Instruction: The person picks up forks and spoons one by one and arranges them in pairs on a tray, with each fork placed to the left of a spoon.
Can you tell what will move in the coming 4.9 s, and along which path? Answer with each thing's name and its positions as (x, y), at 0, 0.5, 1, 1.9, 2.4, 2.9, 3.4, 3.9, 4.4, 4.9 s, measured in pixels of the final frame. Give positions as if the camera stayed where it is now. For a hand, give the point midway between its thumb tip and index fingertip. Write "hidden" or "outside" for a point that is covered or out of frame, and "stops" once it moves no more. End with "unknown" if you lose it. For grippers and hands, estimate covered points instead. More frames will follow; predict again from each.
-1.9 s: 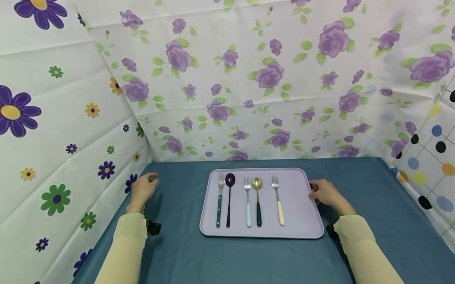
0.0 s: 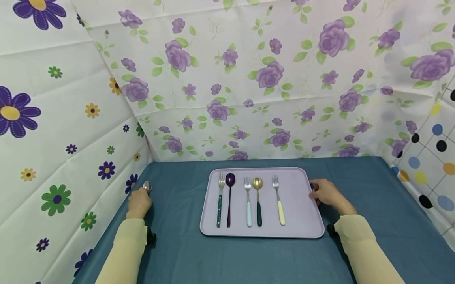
ornate silver spoon: (144, 200) (145, 199) (149, 195) (164, 187) (172, 188) (181, 187) (188, 184) (195, 183) (199, 184) (204, 183)
left hand: (147, 197) (150, 196) (155, 190) (169, 182) (177, 183) (186, 182) (192, 180) (199, 180) (203, 180) (207, 178)

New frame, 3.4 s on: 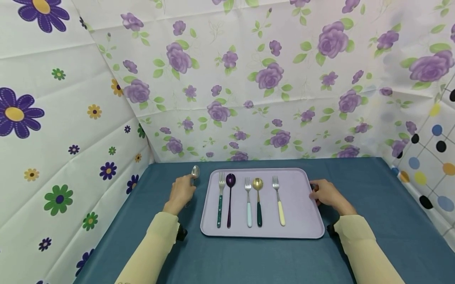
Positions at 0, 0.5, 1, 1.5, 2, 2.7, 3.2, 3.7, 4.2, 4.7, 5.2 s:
ornate silver spoon: (189, 185) (196, 184) (199, 185) (204, 183) (211, 183) (225, 181) (238, 186) (252, 187) (262, 191) (275, 193) (284, 194)
left hand: (193, 180) (200, 180) (203, 181) (207, 179) (214, 178) (227, 177) (239, 182) (252, 184) (262, 188) (273, 190) (280, 194)

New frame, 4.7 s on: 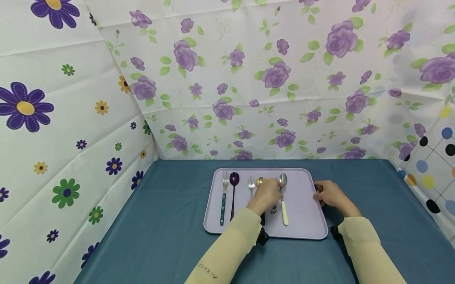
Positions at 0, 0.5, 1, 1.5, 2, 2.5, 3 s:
ornate silver spoon: (279, 192) (288, 194) (291, 197) stops
left hand: (277, 189) (284, 194) (289, 194) unknown

